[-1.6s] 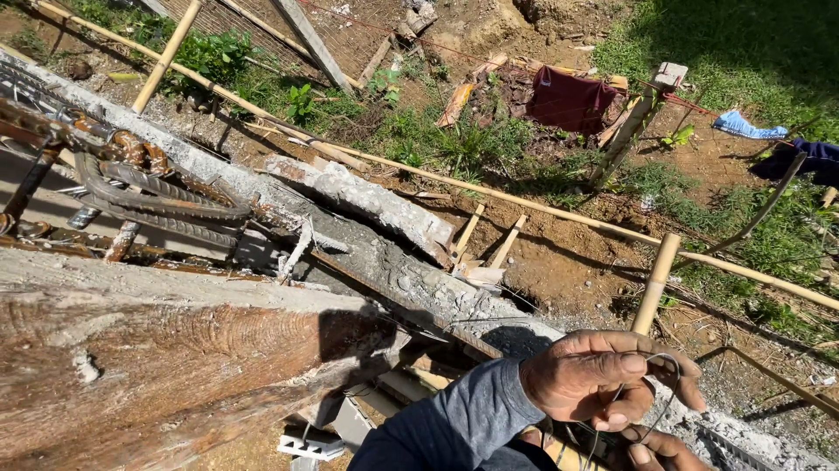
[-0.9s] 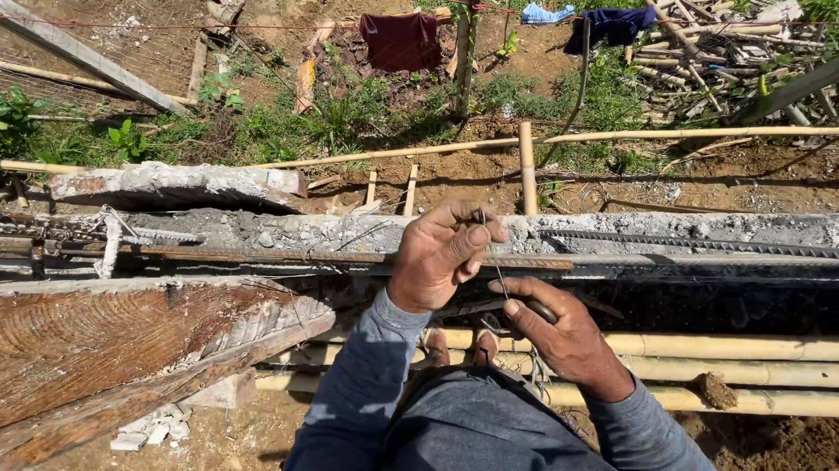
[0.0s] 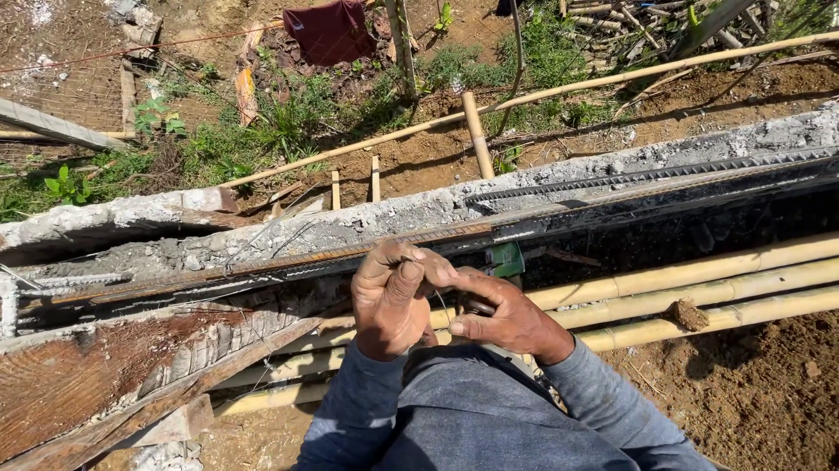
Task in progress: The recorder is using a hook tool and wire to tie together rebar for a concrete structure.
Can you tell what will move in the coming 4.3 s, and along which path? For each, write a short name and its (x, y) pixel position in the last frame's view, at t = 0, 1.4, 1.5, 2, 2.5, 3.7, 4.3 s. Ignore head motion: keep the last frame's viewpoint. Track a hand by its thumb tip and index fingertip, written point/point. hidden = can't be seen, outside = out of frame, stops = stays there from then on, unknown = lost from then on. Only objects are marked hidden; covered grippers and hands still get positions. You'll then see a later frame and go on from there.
thin metal tie wire: (439, 290) (427, 256) (426, 251) (421, 269) (470, 330) (484, 225) (464, 225)
steel hook tool with loop handle: (477, 306) (493, 286) (497, 277) (495, 298) hidden (545, 257) (532, 239)
left hand: (411, 269)/(421, 256) (401, 217)/(395, 208) (400, 219)/(401, 204) (401, 246)/(413, 214) (413, 282)/(414, 246) (439, 232)/(421, 227) (445, 234)/(430, 216)
right hand: (450, 328)/(440, 298) (467, 292)/(465, 293) (469, 288)/(466, 289) (466, 308)/(455, 300) (489, 282)/(478, 291) (530, 227)/(526, 233) (504, 231)/(496, 228)

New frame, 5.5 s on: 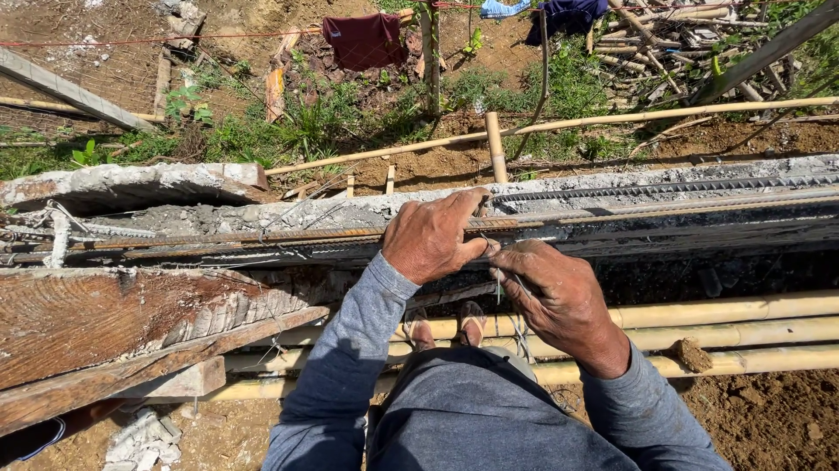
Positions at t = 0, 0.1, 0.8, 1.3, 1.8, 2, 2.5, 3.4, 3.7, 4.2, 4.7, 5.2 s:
thin metal tie wire: (490, 249) (490, 249) (487, 230) (471, 219) (466, 207) (461, 201) (463, 190) (463, 187) (464, 189) (448, 207) (443, 202) (448, 218)
steel hook tool with loop handle: hidden hidden (543, 251) (583, 285) (602, 289) (646, 267) (605, 249) (594, 254) (600, 308) (406, 174) (606, 203) (618, 243)
left hand: (486, 247)/(481, 188) (487, 246)/(480, 187) (492, 237)/(493, 204) (496, 228)/(482, 221) (488, 220)/(479, 213) (483, 216)/(473, 216) (482, 208)/(465, 214) (477, 205)/(453, 222) (474, 194)/(447, 213) (461, 195)/(460, 207) (452, 199)/(443, 219) (463, 262)/(448, 205)
right hand: (495, 276)/(491, 252) (494, 276)/(491, 254) (512, 242)/(512, 215) (622, 248)/(597, 237) (730, 283)/(691, 263) (810, 375)/(821, 360) (751, 416)/(670, 373) (809, 438)/(693, 399) (644, 386)/(522, 285) (213, 39)/(232, 42) (820, 98)/(817, 74) outside/(837, 195)

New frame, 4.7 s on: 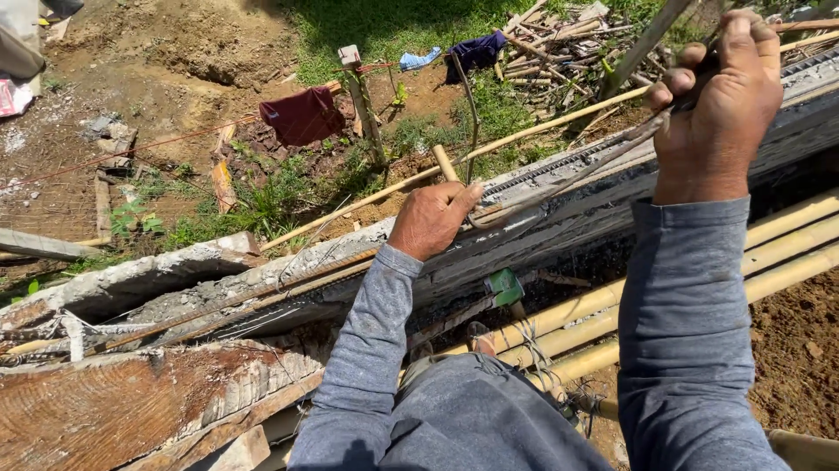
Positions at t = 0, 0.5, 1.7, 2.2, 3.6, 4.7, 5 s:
thin metal tie wire: (469, 199) (476, 212) (478, 204) (476, 210) (473, 210) (526, 193) (526, 191)
steel hook tool with loop handle: (610, 157) (627, 190) (649, 259) (600, 268) (556, 95) (654, 154) (671, 192)
left hand: (479, 191)/(470, 215) (501, 246)/(472, 202) (491, 236)/(488, 182) (483, 234)/(479, 195) (482, 234)/(466, 207) (524, 208)/(512, 211) (526, 205)/(511, 206)
right hand: (745, 30)/(736, 15) (794, 101)/(780, 98) (828, 288)/(773, 214) (742, 307)/(660, 252) outside (773, 107)/(779, 103) outside/(820, 156)

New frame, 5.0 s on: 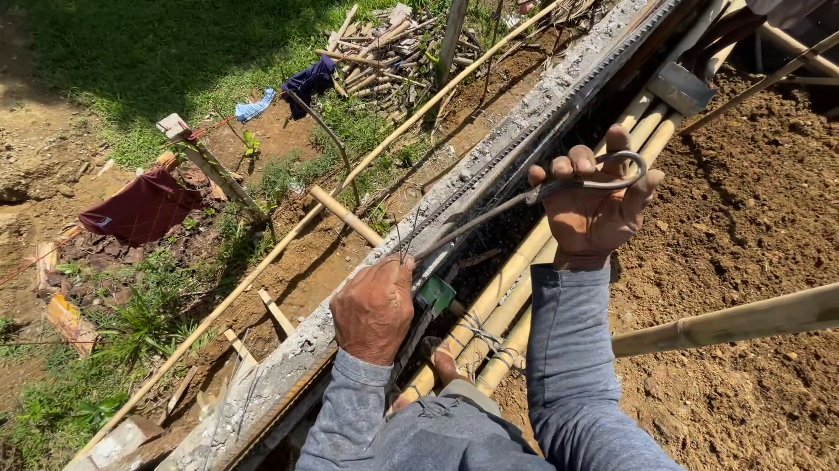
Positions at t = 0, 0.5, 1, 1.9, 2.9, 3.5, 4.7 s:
thin metal tie wire: (404, 246) (392, 255) (386, 255) (382, 248) (380, 265) (384, 263) (403, 254)
steel hook tool with loop handle: (524, 199) (525, 242) (464, 251) (487, 268) (495, 221) (485, 189) (520, 235)
left hand: (410, 261)/(397, 265) (409, 265)/(400, 269) (398, 256)/(399, 256) (340, 230)/(354, 203) (403, 273)/(396, 270) (407, 274)/(393, 273) (417, 261)/(407, 259)
right hand: (662, 175)/(616, 137) (651, 237)/(613, 226) (587, 253)/(542, 167) (578, 246)/(510, 221) (547, 161)/(459, 154) (512, 52)/(435, 95) (572, 192)/(575, 187)

